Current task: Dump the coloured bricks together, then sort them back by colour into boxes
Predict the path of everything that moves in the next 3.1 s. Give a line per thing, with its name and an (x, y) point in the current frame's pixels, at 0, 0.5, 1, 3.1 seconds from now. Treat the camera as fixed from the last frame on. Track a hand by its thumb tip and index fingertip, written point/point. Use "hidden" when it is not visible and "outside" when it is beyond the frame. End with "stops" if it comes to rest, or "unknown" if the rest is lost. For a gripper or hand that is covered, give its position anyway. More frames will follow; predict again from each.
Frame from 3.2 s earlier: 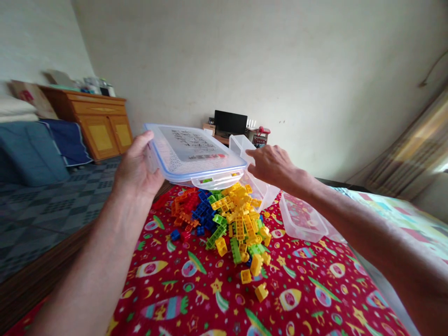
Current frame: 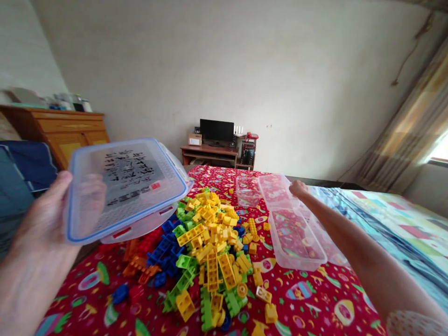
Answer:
clear lid with blue rim: (127, 185) (142, 190) (194, 173) (165, 189)
left hand: (65, 176)/(91, 173) (96, 178)/(112, 172) unknown
right hand: (293, 189)/(291, 188) (278, 187)/(276, 190) (217, 166)/(222, 170) (192, 183)/(185, 177)

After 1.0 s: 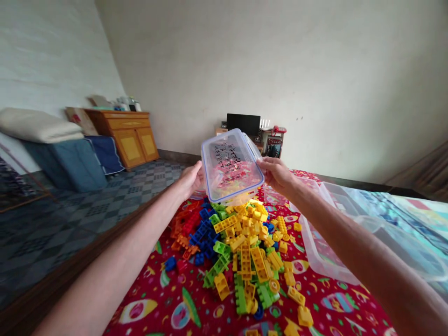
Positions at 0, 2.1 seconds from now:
clear lid with blue rim: (231, 166) (200, 179)
right hand: (253, 160)/(258, 164) (225, 176)/(218, 169)

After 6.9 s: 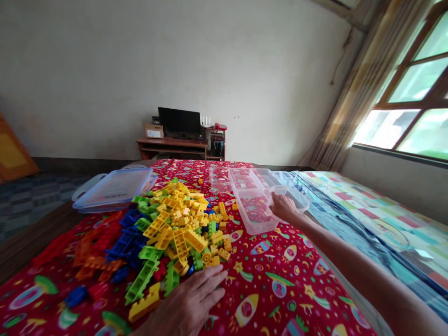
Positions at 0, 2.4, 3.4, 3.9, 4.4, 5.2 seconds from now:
clear rectangular plastic box: (258, 211) (265, 224) stops
pile of coloured toy bricks: (161, 238) (162, 234) (159, 236) (169, 236) (166, 241) (165, 247)
left hand: (200, 304)/(227, 294) (216, 307)/(222, 296) (201, 275)/(209, 253) (162, 230)/(157, 206) (135, 224)/(138, 207) (138, 222)/(134, 206)
right hand: (272, 206)/(272, 199) (225, 187)/(221, 185) (203, 231)/(198, 214) (181, 248)/(179, 211) (185, 231)/(183, 204) (172, 225)/(173, 205)

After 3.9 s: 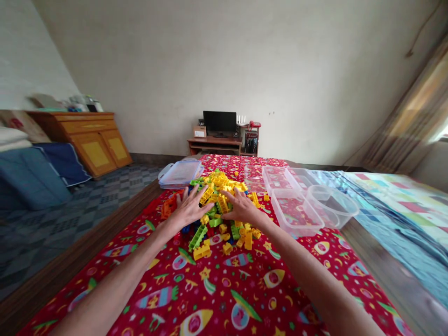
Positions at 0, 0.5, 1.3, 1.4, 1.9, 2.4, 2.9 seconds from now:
left hand: (210, 204)/(206, 187) (195, 195)/(195, 185) (196, 194)/(192, 184) (204, 194)/(198, 182) (207, 225)/(210, 200) (209, 220)/(215, 202) (208, 234)/(220, 217)
right hand: (222, 219)/(221, 192) (225, 207)/(224, 187) (216, 201)/(217, 188) unknown

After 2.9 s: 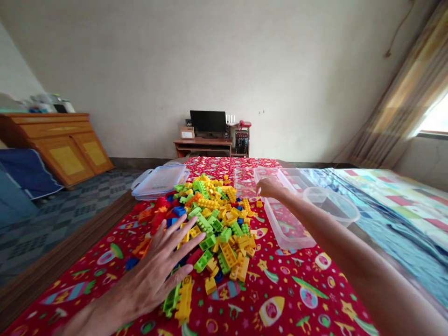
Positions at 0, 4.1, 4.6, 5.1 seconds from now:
clear rectangular plastic box: (288, 222) (288, 222) (291, 218) (288, 209)
right hand: (262, 193)/(255, 193) (282, 177)/(281, 178) (302, 212)/(298, 202) (304, 199)/(294, 196)

